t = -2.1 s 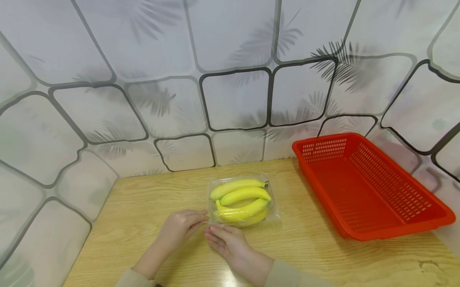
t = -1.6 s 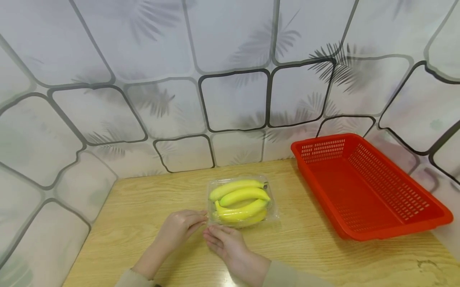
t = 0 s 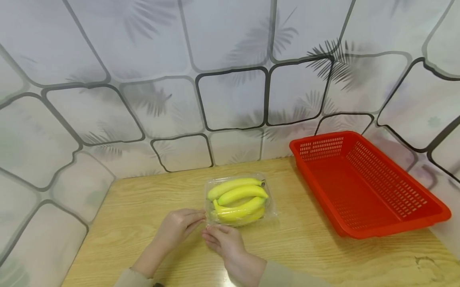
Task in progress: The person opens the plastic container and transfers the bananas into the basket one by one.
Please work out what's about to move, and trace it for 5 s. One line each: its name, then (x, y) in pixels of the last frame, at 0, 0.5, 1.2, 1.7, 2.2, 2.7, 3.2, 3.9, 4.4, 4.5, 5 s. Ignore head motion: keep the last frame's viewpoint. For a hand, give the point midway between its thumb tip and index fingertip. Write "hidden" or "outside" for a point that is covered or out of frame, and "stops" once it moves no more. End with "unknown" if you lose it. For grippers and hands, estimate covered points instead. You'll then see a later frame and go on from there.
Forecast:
clear plastic clamshell container: (239, 200) (239, 200) (238, 199) (238, 196) (237, 193) (237, 191) stops
left hand: (204, 218) (204, 214) (201, 200) (200, 181) (200, 170) (200, 161) (202, 157) (204, 162) (203, 167) (202, 169) (200, 175)

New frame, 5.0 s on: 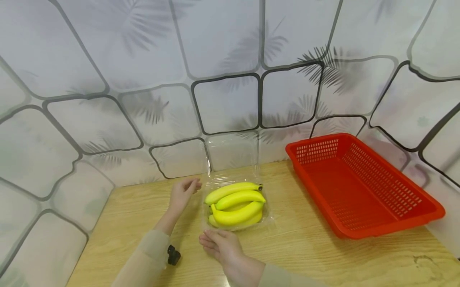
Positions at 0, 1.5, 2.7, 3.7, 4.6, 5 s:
left hand: (198, 180) (199, 199) (205, 202) stops
right hand: (204, 230) (205, 230) (205, 231) (207, 236) (217, 203) (225, 194)

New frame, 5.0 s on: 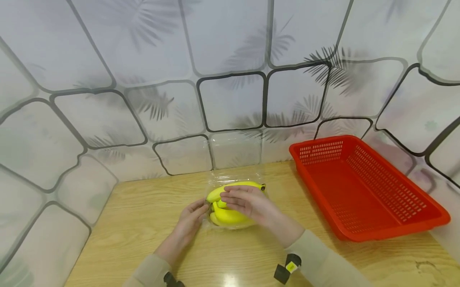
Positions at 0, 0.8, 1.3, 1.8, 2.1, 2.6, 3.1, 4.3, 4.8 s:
bright yellow banana: (222, 204) (222, 204) (222, 204) (222, 204) (222, 204) (240, 197) (238, 196) (238, 195) (240, 191)
right hand: (227, 192) (242, 184) (253, 181) (256, 186) (257, 189) (256, 194) (255, 196) (258, 188) (259, 183)

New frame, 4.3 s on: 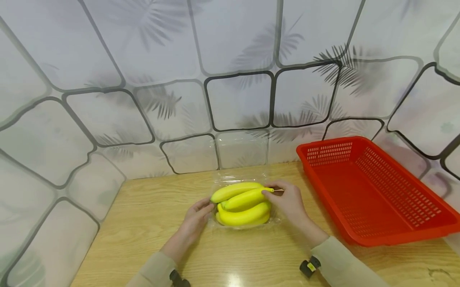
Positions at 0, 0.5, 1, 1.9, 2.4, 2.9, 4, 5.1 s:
bright yellow banana: (246, 197) (248, 192) (249, 188) (259, 173) (272, 163) (290, 157) (341, 143) (343, 169)
right hand: (264, 189) (265, 183) (267, 178) (279, 164) (293, 154) (311, 146) (365, 134) (359, 154)

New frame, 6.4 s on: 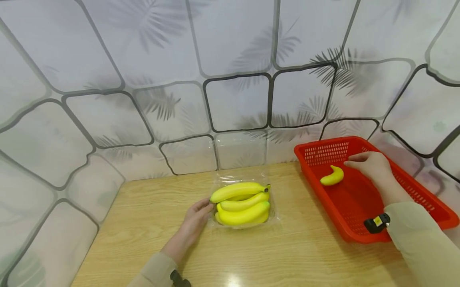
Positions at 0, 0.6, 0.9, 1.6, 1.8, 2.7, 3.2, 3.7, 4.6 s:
right hand: (350, 161) (340, 153) (330, 150) (310, 152) (303, 154) (281, 164) (274, 169) (270, 176) (262, 185)

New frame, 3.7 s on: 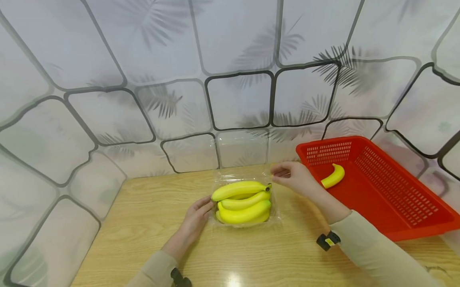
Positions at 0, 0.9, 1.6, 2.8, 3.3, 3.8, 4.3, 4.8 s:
right hand: (271, 175) (264, 185) (265, 186) (264, 187) (264, 186) (263, 186) (264, 182) (265, 178)

